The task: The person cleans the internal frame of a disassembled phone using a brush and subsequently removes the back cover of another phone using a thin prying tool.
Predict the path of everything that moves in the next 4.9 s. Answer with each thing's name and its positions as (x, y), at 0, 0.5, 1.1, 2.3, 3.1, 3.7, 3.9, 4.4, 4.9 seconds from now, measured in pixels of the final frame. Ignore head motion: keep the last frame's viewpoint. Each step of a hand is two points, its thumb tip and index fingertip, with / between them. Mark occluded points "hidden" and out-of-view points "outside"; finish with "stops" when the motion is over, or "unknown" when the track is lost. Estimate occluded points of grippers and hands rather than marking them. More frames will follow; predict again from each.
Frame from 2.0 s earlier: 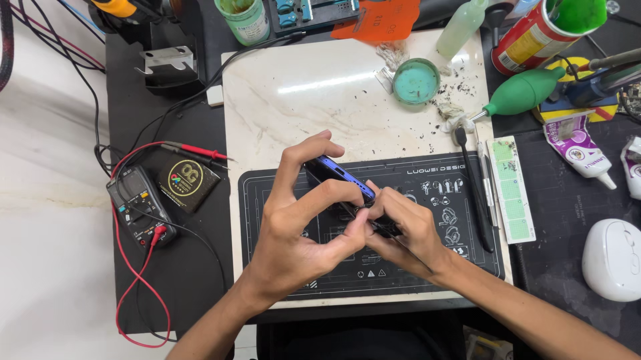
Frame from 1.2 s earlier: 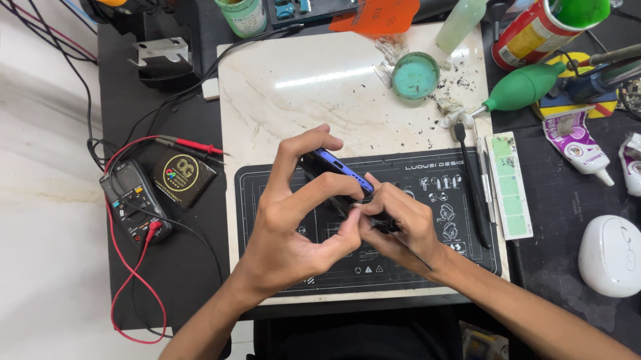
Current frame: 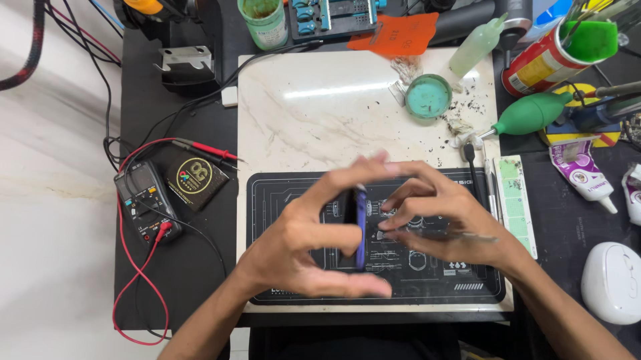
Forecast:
blue smartphone body: (359, 226) (347, 237) (341, 222) (337, 242) (331, 242) (326, 236) (330, 239) (321, 229) (324, 230)
blue phone back cover: hidden (349, 214) (358, 206) (352, 219) (348, 217) (344, 214) (347, 216) (337, 209) (336, 209)
thin metal prying tool with black handle: (456, 235) (415, 271) (461, 286) (426, 286) (423, 291) (432, 285) (428, 289) (446, 276) (431, 268)
left hand: (379, 298)/(341, 266) (365, 271)/(316, 238) (366, 250)/(358, 215) (362, 273)/(355, 247) (355, 271)/(350, 244) (344, 266)/(341, 237) (351, 268)/(346, 241) (334, 259)/(333, 234) (330, 261)/(334, 233)
right hand: (394, 244)/(388, 231) (381, 245)/(379, 228) (402, 244)/(411, 239) (379, 255)/(385, 244) (375, 257)/(379, 247) (381, 253)/(387, 242) (373, 255)/(380, 245) (401, 250)/(401, 234) (388, 246)/(390, 238)

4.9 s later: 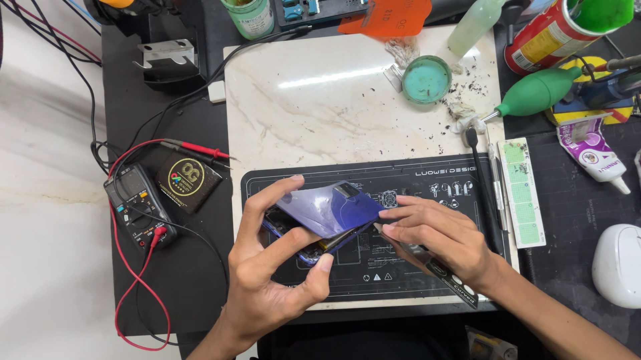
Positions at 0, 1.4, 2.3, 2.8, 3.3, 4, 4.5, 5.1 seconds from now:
blue smartphone body: (317, 232) (302, 216) (303, 223) (306, 221) (302, 217) (301, 216) (301, 212) (300, 207)
blue phone back cover: (329, 208) (312, 196) (316, 199) (318, 199) (314, 197) (312, 196) (310, 191) (303, 186)
thin metal prying tool with black handle: (433, 264) (444, 237) (422, 260) (409, 274) (417, 264) (413, 262) (411, 262) (411, 256)
left hand: (325, 263)/(327, 234) (320, 227)/(300, 205) (327, 236)/(307, 213) (333, 236)/(312, 213) (322, 231)/(302, 208) (315, 227)/(296, 204) (311, 222)/(291, 197) (291, 206)/(274, 177)
right hand: (387, 242)/(388, 234) (393, 226)/(391, 217) (375, 240)/(374, 228) (375, 240)/(375, 223) (384, 242)/(380, 223) (377, 238)/(378, 226) (381, 235)/(378, 221) (377, 234)/(374, 219)

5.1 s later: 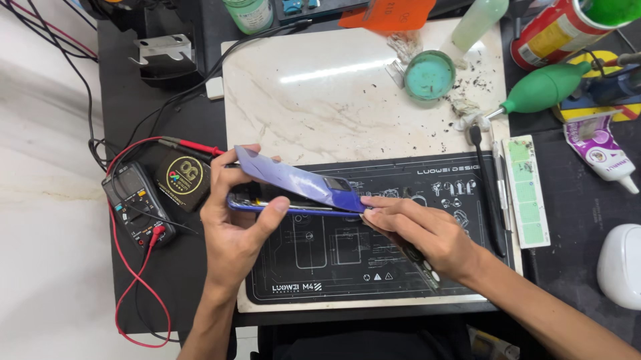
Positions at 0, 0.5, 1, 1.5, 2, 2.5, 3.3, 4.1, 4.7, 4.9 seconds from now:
blue smartphone body: (295, 203) (300, 202) (335, 227) (361, 235) (364, 220) (357, 223) (359, 227) stops
blue phone back cover: (298, 182) (301, 184) (335, 227) (361, 235) (364, 220) (357, 223) (359, 227) stops
thin metal prying tool with black handle: (409, 252) (419, 233) (453, 165) (473, 155) (458, 134) (455, 150) (453, 155) (451, 140) (450, 144) (451, 146)
left hand: (286, 203)/(269, 173) (289, 203)/(264, 179) (361, 267)/(305, 247) (298, 272)/(287, 171) (329, 149)/(406, 154) (326, 152)/(388, 164) (330, 158)/(391, 170) (339, 157)/(395, 179) (338, 155)/(391, 183) (339, 156)/(389, 184)
right hand: (375, 230)/(371, 215) (372, 222)/(366, 199) (415, 189)/(390, 188) (417, 191)/(415, 163) (429, 167)/(417, 155) (420, 174)/(410, 171) (410, 182)/(405, 180) (420, 179)/(413, 174) (417, 179)/(410, 178) (414, 180)/(409, 179)

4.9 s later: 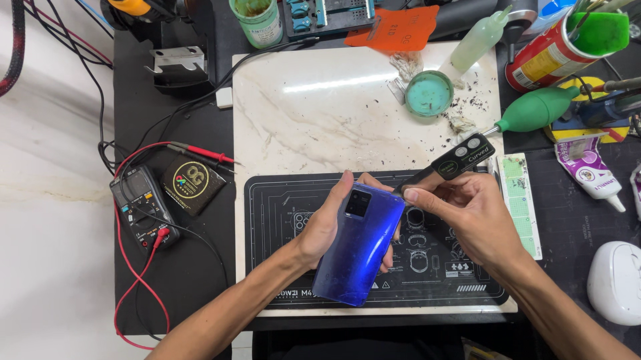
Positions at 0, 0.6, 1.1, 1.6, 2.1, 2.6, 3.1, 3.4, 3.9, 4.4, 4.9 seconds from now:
blue smartphone body: (359, 245) (361, 249) (366, 258) (358, 266) (366, 262) (334, 176) (311, 189) (316, 189) (313, 187) (307, 187) (312, 192)
blue phone back cover: (359, 245) (361, 249) (366, 258) (358, 266) (366, 262) (334, 176) (311, 189) (316, 189) (313, 187) (307, 187) (312, 192)
thin metal prying tool with black handle: (448, 167) (433, 167) (418, 170) (387, 183) (392, 163) (432, 148) (400, 184) (388, 189) (412, 176) (409, 175) (430, 182)
left hand: (343, 172)/(389, 201) (356, 181)/(394, 214) (368, 190)/(406, 236) (368, 199)/(398, 255) (345, 173)/(409, 228) (289, 150)/(334, 126) (281, 149)/(327, 160) (296, 149)/(335, 163) (284, 146)/(324, 158) (277, 149)/(313, 154) (283, 156)/(318, 160)
right hand: (413, 198)/(408, 197) (409, 206)/(404, 203) (402, 212)/(399, 212) (402, 221)/(403, 216) (406, 210)/(407, 212) (416, 187)/(404, 176) (385, 220)/(382, 219) (380, 221)/(376, 221) (387, 206)/(381, 197) (383, 203)/(379, 193) (394, 195)/(388, 194)

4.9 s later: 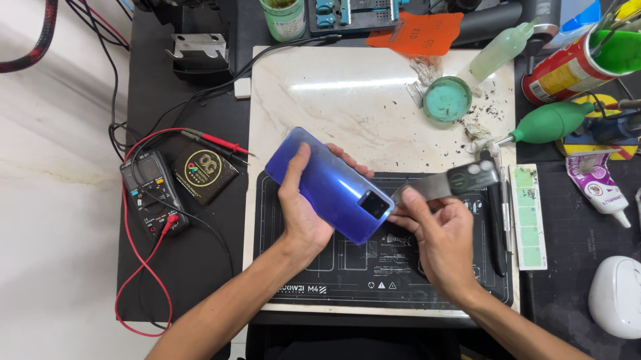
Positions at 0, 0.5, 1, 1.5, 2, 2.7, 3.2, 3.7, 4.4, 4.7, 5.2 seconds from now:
thin metal prying tool with black handle: (449, 183) (456, 201) (445, 189) (447, 193) (438, 193) (438, 197) (432, 194) (450, 200) (445, 197) (444, 212) (444, 227)
left hand: (302, 147)/(336, 153) (295, 142)/(330, 149) (295, 143)/(332, 150) (297, 141)/(334, 152) (320, 146)/(345, 156) (322, 150)/(348, 160) (327, 151)/(354, 164) (316, 153)/(349, 162) (321, 156)/(356, 167) (313, 156)/(354, 166) (295, 153)/(352, 165)
right hand: (412, 193)/(404, 192) (409, 200)/(415, 204) (406, 200)/(398, 201) (402, 208)/(397, 204) (395, 214)/(392, 208) (393, 216)/(392, 212) (392, 219)/(390, 214) (402, 208)/(400, 200) (397, 211)/(396, 206) (396, 219)/(395, 212) (393, 233)/(391, 225)

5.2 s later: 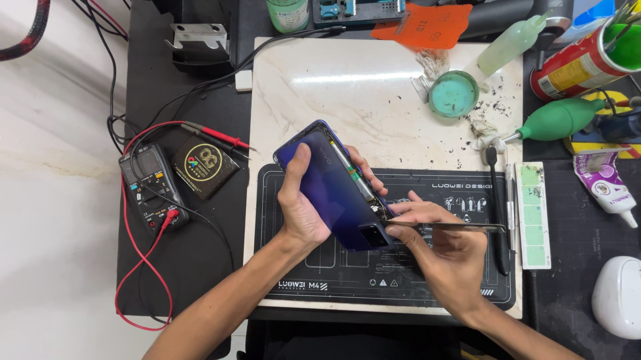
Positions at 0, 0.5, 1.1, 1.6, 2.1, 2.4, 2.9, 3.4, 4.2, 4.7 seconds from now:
blue smartphone body: (335, 183) (336, 182) (337, 182) (331, 180) (332, 177) (308, 172) (307, 164) (307, 161) (316, 147) (321, 136)
blue phone back cover: (332, 191) (329, 198) (324, 205) (322, 201) (328, 202) (338, 194) (455, 128) (616, 83) (524, 83) (463, 95)
thin metal prying tool with black handle: (448, 226) (451, 250) (445, 286) (438, 307) (437, 283) (458, 245) (579, 168) (594, 162) (619, 151) (608, 140)
left hand: (297, 149)/(355, 162) (280, 150)/(354, 162) (261, 155)/(352, 161) (249, 153)/(343, 154) (253, 148)/(344, 154) (240, 148)/(336, 151) (240, 129)/(322, 132) (265, 120)/(322, 124) (293, 124)/(293, 116) (305, 131)/(296, 94)
right hand: (395, 232)/(393, 224) (388, 245)/(393, 235) (380, 265)/(389, 257) (380, 272)/(390, 264) (380, 253)/(391, 239) (401, 241)/(409, 232) (525, 179)/(538, 167) (625, 154)/(609, 160) (586, 159)/(577, 164) (528, 145)/(532, 131)

